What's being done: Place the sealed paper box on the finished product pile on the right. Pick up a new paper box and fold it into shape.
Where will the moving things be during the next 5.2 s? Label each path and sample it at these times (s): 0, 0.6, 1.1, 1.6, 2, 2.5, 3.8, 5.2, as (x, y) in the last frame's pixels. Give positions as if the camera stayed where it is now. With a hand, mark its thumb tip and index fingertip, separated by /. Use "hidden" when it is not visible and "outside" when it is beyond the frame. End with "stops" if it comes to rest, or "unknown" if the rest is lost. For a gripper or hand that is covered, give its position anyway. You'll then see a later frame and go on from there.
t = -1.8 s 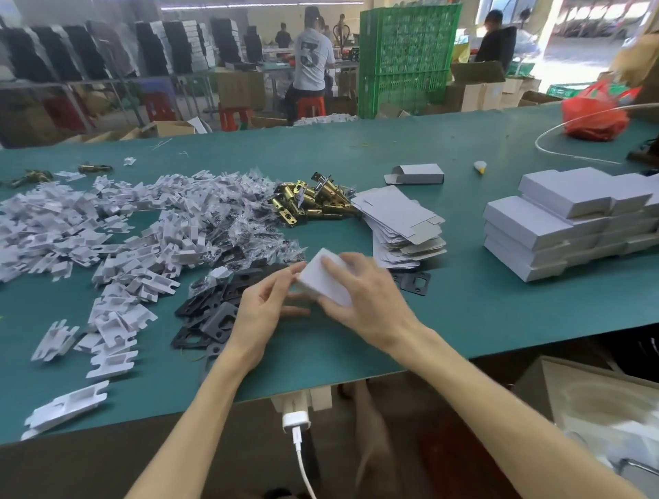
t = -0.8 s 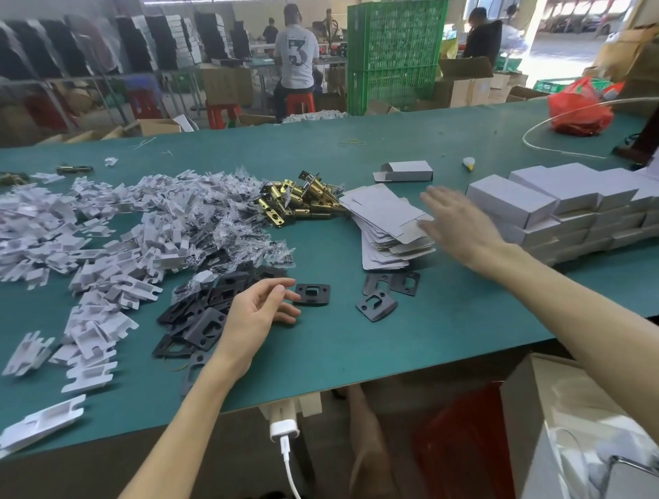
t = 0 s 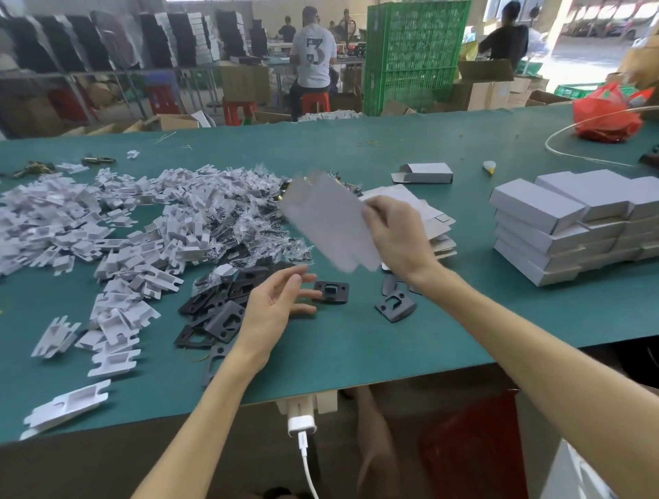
white paper box: (329, 221) (295, 262) (289, 262) (275, 265) (271, 280) (276, 271) (307, 283) (327, 313)
left hand: (297, 278)/(307, 270) (276, 241)/(292, 244) (277, 258)/(275, 248) (275, 255)/(285, 236) (244, 242)/(282, 249) (256, 240)/(286, 256) (284, 258)/(301, 264) (304, 264)/(312, 258)
right hand: (368, 207)/(361, 217) (325, 260)/(307, 267) (318, 282)/(311, 269) (309, 288)/(308, 273) (300, 289)/(301, 274) (290, 289)/(289, 259) (332, 265)/(321, 281) (327, 267)/(323, 262)

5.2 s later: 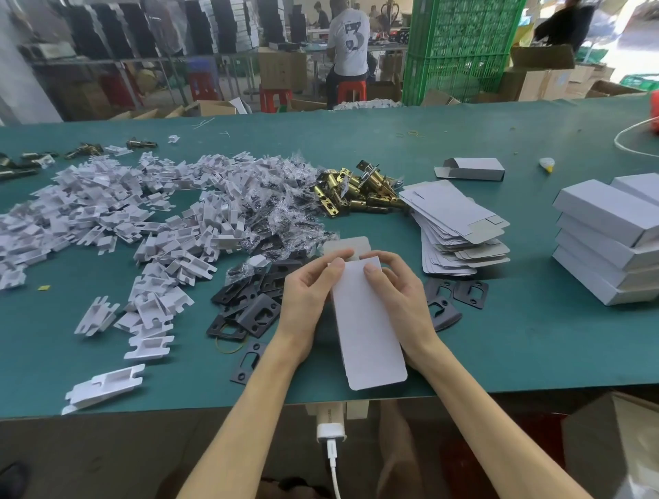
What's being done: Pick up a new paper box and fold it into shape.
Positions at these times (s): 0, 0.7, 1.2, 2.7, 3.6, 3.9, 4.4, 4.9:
white paper box: (364, 316) (365, 321) (366, 320) (320, 270) (361, 269) stops
left hand: (342, 263)/(350, 256) (343, 268)/(354, 265) (343, 269)/(354, 264) (269, 248)/(231, 233) (310, 250)/(313, 239) (300, 250)/(307, 240) (299, 252)/(309, 240) (310, 254)/(301, 230)
right hand: (366, 267)/(362, 261) (366, 268)/(360, 265) (366, 267)/(361, 265) (355, 276)/(362, 264) (385, 259)/(380, 266) (384, 257)/(374, 264) (386, 257)/(376, 264) (385, 257)/(378, 261)

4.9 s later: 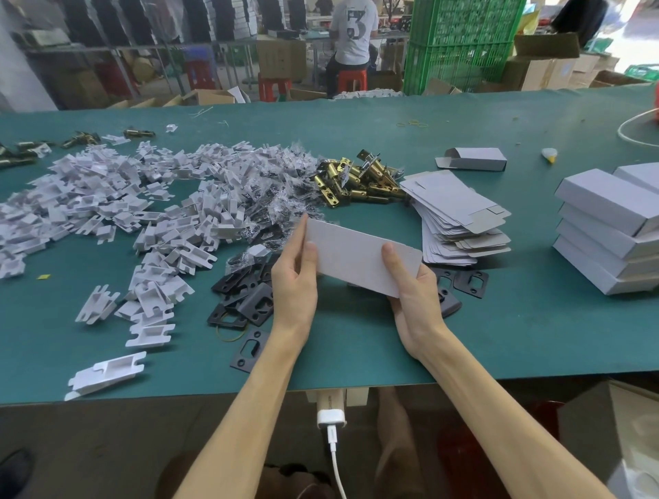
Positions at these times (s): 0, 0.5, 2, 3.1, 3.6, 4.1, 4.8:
white paper box: (358, 258) (364, 261) (363, 237) (315, 222) (316, 225) (315, 222) (357, 226)
brass door latch: hidden hidden hidden hidden hidden (340, 180) (405, 169)
left hand: (311, 243)/(301, 219) (313, 246)/(310, 223) (360, 258)/(354, 225) (333, 230)/(325, 225) (336, 230)/(328, 227) (332, 226)/(328, 226) (370, 254)/(358, 237)
right hand: (387, 245)/(379, 250) (389, 246)/(382, 251) (369, 248)/(384, 222) (336, 194)/(348, 179) (332, 199)/(344, 181) (331, 210)/(340, 209) (424, 145)/(419, 158)

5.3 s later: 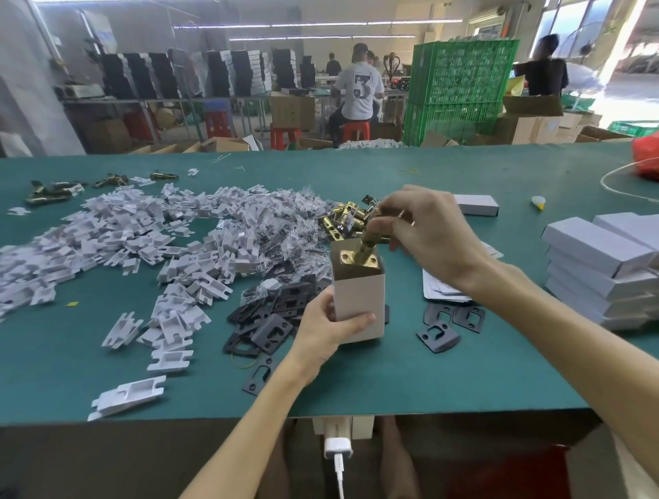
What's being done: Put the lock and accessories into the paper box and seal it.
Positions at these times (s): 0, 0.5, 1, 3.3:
white paper box: (358, 294) (361, 308) (362, 307) (356, 308)
left hand: (374, 318)/(360, 289) (376, 323)/(364, 297) (375, 320)/(363, 299) (360, 307)/(353, 291)
right hand: (372, 223)/(373, 225) (349, 273)/(354, 272) (355, 259)/(366, 276) (262, 228)/(270, 206)

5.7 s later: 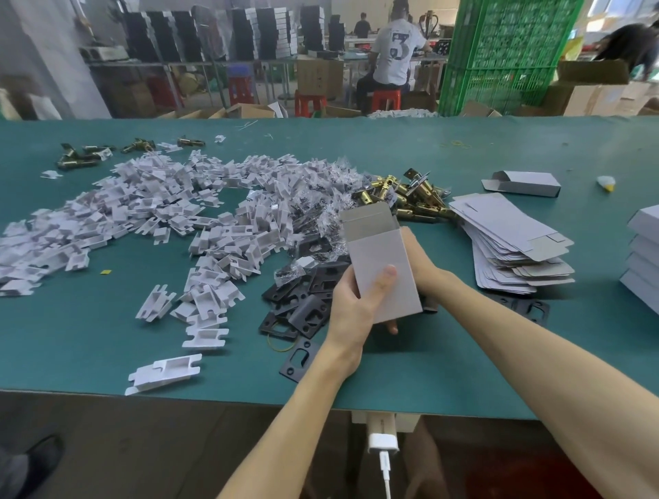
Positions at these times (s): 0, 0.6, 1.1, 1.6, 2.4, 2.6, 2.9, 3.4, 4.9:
white paper box: (382, 269) (388, 271) (346, 263) (361, 267) (389, 270) (395, 273) (403, 288) (409, 298) (372, 267)
black strike plate: hidden (430, 301) hidden hidden (448, 196) (423, 200) (397, 245) hidden hidden
left hand: (390, 268)/(384, 263) (401, 276)/(388, 266) (345, 258)/(348, 259) (362, 260)/(365, 262) (402, 279)/(391, 266) (406, 283)/(397, 269) (415, 289)/(406, 273) (424, 301)/(413, 280) (375, 265)/(376, 265)
right hand: (384, 233)/(377, 247) (381, 246)/(390, 232) (354, 285)/(346, 275) (365, 271)/(373, 269) (435, 199)/(432, 197) (413, 205)/(421, 183) (408, 240)/(389, 229) (419, 253)/(396, 259) (439, 244)/(440, 236)

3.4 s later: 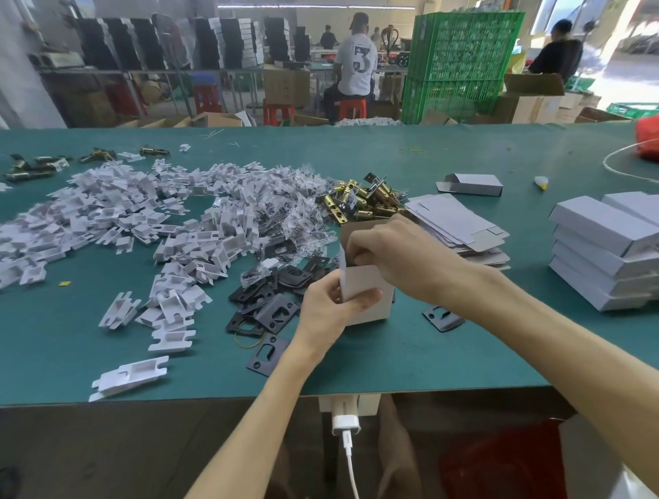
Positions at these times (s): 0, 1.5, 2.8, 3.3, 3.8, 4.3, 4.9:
white paper box: (367, 289) (332, 264) (336, 264) (357, 274) (356, 271) (358, 272) (352, 270)
small clear bag of screws: (366, 255) (366, 255) (373, 253) (356, 220) (354, 241) hidden hidden
left hand: (379, 291)/(370, 273) (334, 260)/(337, 261) (343, 262)/(337, 261) (366, 278)/(359, 267) (362, 277)/(356, 267) (365, 279)/(357, 274) (354, 266)/(348, 258)
right hand: (372, 248)/(352, 254) (393, 240)/(394, 233) (385, 246)/(389, 237) (360, 214)/(354, 210) (363, 233)/(360, 233) (352, 246)/(363, 254) (369, 267)/(377, 228)

